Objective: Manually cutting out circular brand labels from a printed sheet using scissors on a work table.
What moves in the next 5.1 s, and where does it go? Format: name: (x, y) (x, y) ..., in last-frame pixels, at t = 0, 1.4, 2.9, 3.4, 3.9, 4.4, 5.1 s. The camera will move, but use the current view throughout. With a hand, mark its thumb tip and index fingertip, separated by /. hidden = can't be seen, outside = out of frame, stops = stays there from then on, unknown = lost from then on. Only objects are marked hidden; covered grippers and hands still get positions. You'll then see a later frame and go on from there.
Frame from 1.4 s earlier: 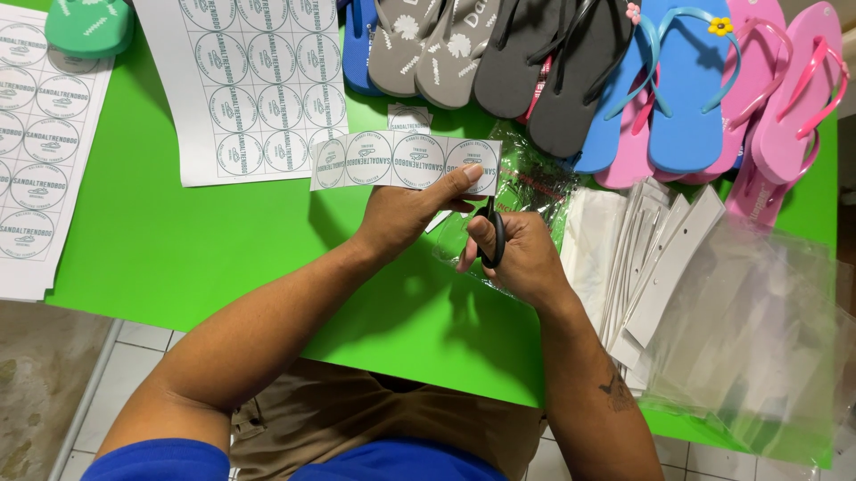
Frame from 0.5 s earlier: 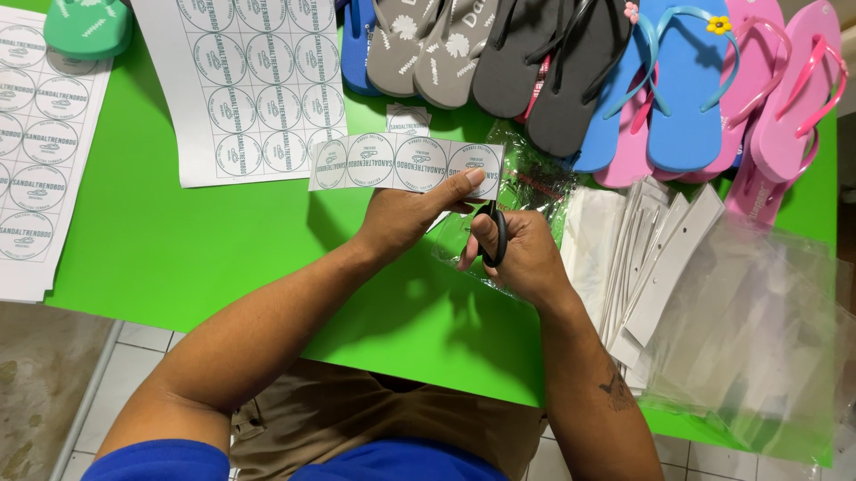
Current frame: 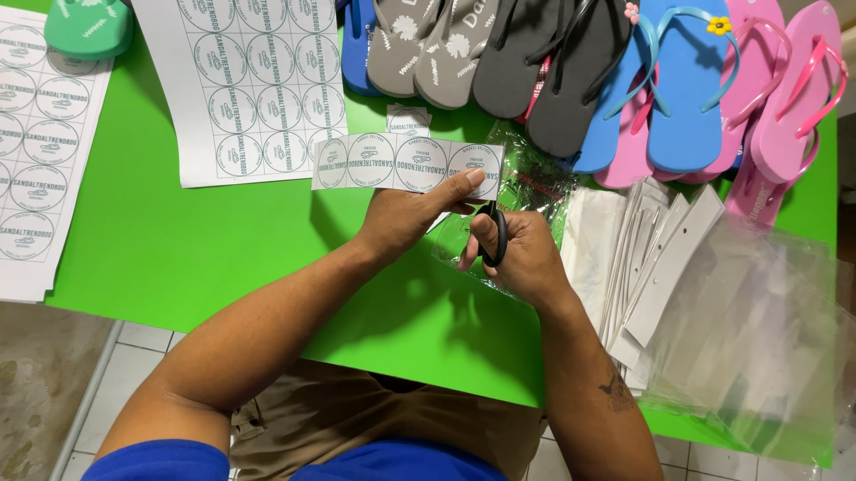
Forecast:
black-handled scissors: (492, 226) (552, 198) (482, 227) stops
paper strip of round labels: (408, 164) (416, 165) (389, 122) (420, 151) stops
left hand: (477, 180)/(467, 183) (483, 187)/(463, 189) (432, 139)/(425, 134) (466, 165)/(463, 164) (468, 169)/(464, 169) (467, 169)/(463, 168) (469, 163)/(462, 157)
right hand: (473, 214)/(471, 257) (496, 194)/(531, 179) (471, 222)/(445, 249) (459, 228)/(448, 259) (458, 227)/(451, 261) stops

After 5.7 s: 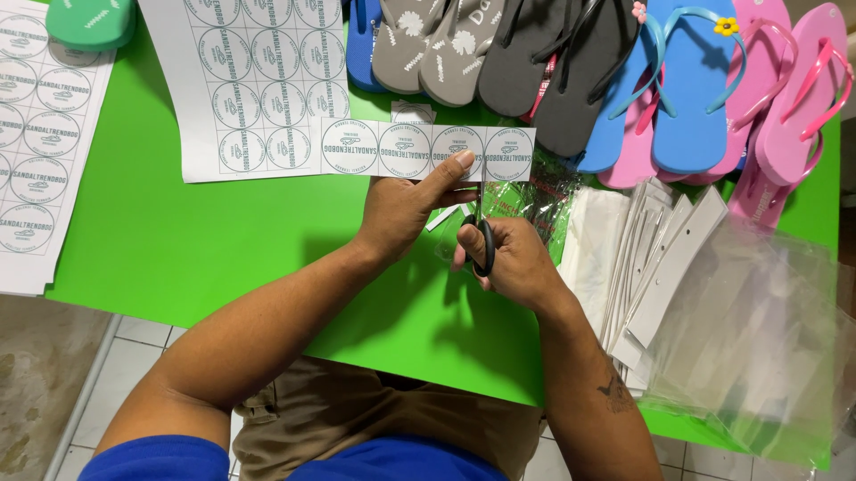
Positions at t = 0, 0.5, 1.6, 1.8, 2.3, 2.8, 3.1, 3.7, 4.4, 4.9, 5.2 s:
left hand: (474, 162)/(466, 153) (473, 161)/(465, 152) (467, 164)/(462, 162) (471, 161)/(465, 167) (480, 165)/(472, 175) stops

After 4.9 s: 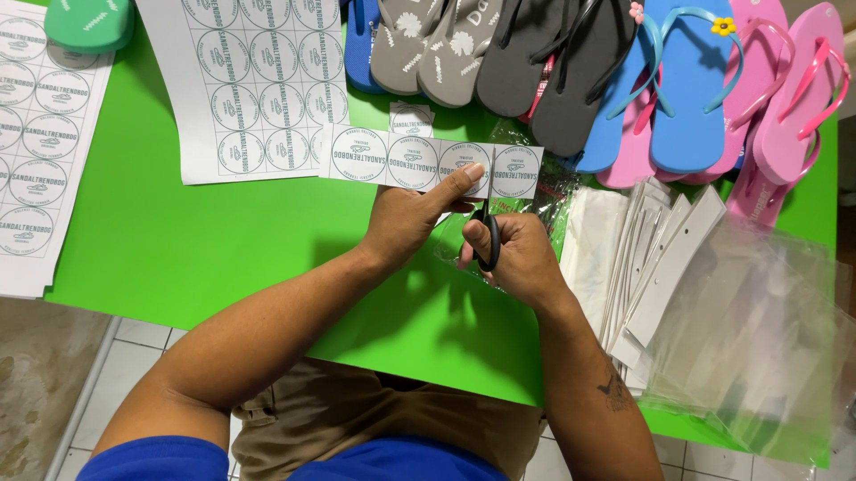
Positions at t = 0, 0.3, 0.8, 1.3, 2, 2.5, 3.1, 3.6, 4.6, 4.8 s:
black-handled scissors: (488, 222) (487, 222) (487, 221) (491, 224) (490, 225) (485, 227) (518, 207) (553, 190) (565, 195) (563, 198)
paper strip of round labels: (431, 162) (431, 161) (431, 161) (435, 165) (428, 164) (403, 163) (352, 113) (315, 74) (380, 105) (429, 143)
single square paper label: hidden hidden hidden hidden hidden (515, 183) (467, 131) (418, 104) hidden hidden
left hand: (484, 170)/(470, 174) (482, 165)/(471, 173) (486, 164)/(474, 170) (481, 178)/(469, 179) (481, 175)/(470, 176) (475, 190)/(468, 184) (440, 134)/(417, 109) (394, 101)/(391, 115) (462, 142)/(444, 161) (492, 193)/(474, 203)
right hand: (463, 218)/(464, 259) (463, 218)/(464, 259) (461, 219)/(467, 260) (466, 216)/(466, 259) (463, 216)/(468, 260) (458, 220)/(468, 266) (496, 212)/(484, 241) (545, 194)/(505, 191) (519, 184)/(536, 167) (506, 189)/(543, 168)

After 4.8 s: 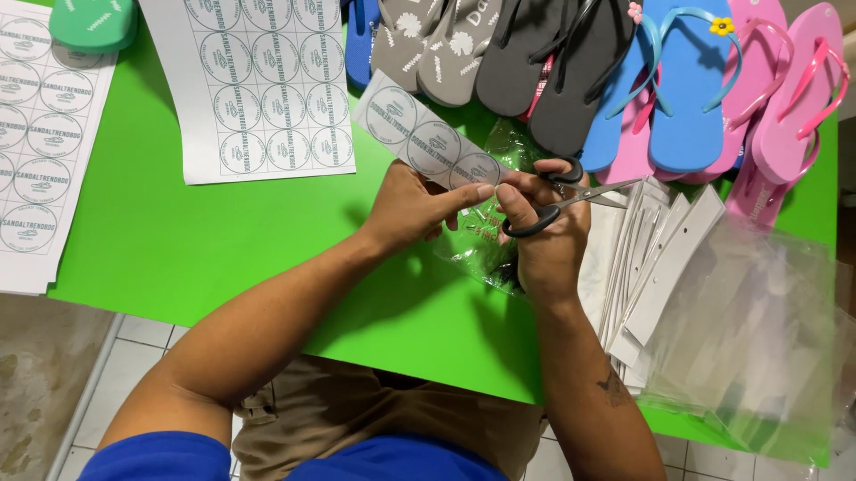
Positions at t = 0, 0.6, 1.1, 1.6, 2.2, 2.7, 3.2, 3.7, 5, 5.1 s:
black-handled scissors: (560, 196) (580, 186) (569, 189) (581, 186) (481, 222) (472, 227) (477, 220) stops
paper strip of round labels: (428, 142) (431, 125) (448, 146) (457, 140) (417, 107) (442, 130) (452, 144) stops
left hand: (490, 191)/(472, 201) (445, 146)/(439, 153) (462, 165)/(453, 168) (472, 161)/(461, 169) (435, 119)/(433, 128) (461, 146)/(455, 146) (470, 158)/(466, 167) (466, 160)/(462, 161) (467, 158)/(464, 155) (468, 157)/(464, 154)
right hand: (504, 187)/(541, 166) (537, 172)/(551, 166) (517, 179)/(556, 166) (536, 173)/(570, 165) (465, 225)/(456, 248) (459, 227)/(446, 253) (461, 220)/(447, 252) (457, 219)/(449, 254) stops

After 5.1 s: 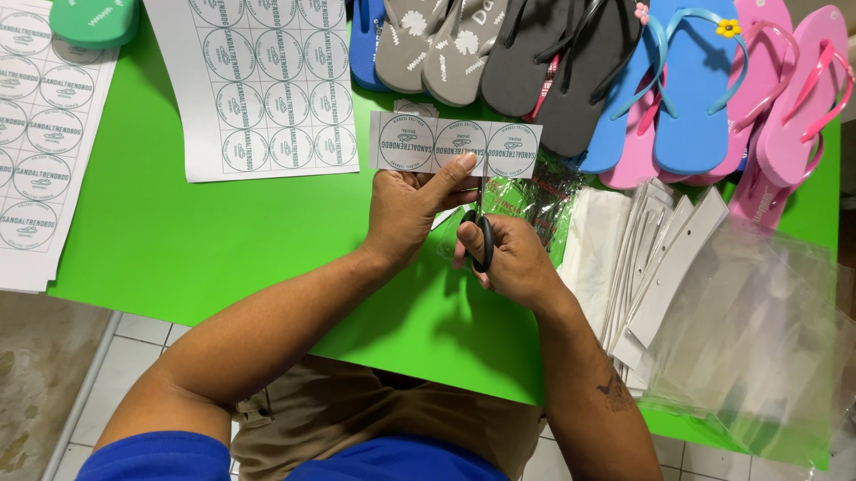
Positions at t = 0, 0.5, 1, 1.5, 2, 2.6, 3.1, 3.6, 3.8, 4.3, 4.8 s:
left hand: (474, 157)/(470, 154) (474, 158)/(469, 157) (473, 157)/(470, 162) (474, 157)/(471, 162) (472, 153)/(465, 157) (480, 158)/(471, 169) (480, 156)/(471, 169) (478, 159)/(469, 169) (486, 164)/(474, 171) stops

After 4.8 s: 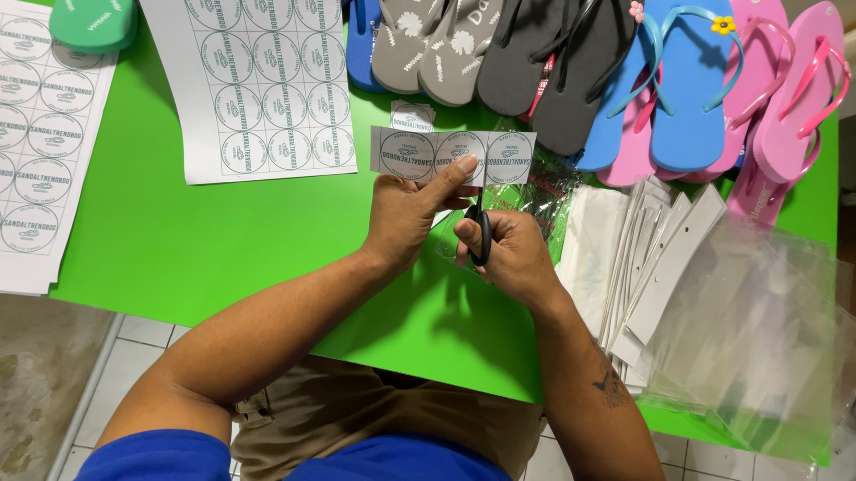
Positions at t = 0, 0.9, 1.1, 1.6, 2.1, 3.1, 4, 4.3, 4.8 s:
black-handled scissors: (480, 216) (485, 218) (486, 218) (486, 218) (489, 219) (488, 220) (511, 201) (560, 189) (610, 190)
paper strip of round labels: (453, 155) (459, 161) (459, 161) (459, 161) (462, 164) (439, 162) (428, 158) (468, 180) (527, 141)
single square paper label: hidden hidden hidden hidden hidden (516, 167) hidden hidden (454, 168)
left hand: (486, 159)/(472, 171) (487, 165)/(475, 173) (488, 163)/(475, 170) (488, 163)/(476, 170) (486, 171)/(475, 175) (483, 166)/(477, 174) (484, 166)/(475, 169) (499, 204)/(482, 203) (462, 183)/(445, 137)
right hand: (456, 220)/(466, 259) (460, 215)/(465, 253) (462, 216)/(466, 252) (460, 216)/(466, 255) (462, 213)/(468, 253) (460, 212)/(471, 253) (497, 194)/(474, 218) (513, 181)/(548, 173) (570, 165)/(601, 172)

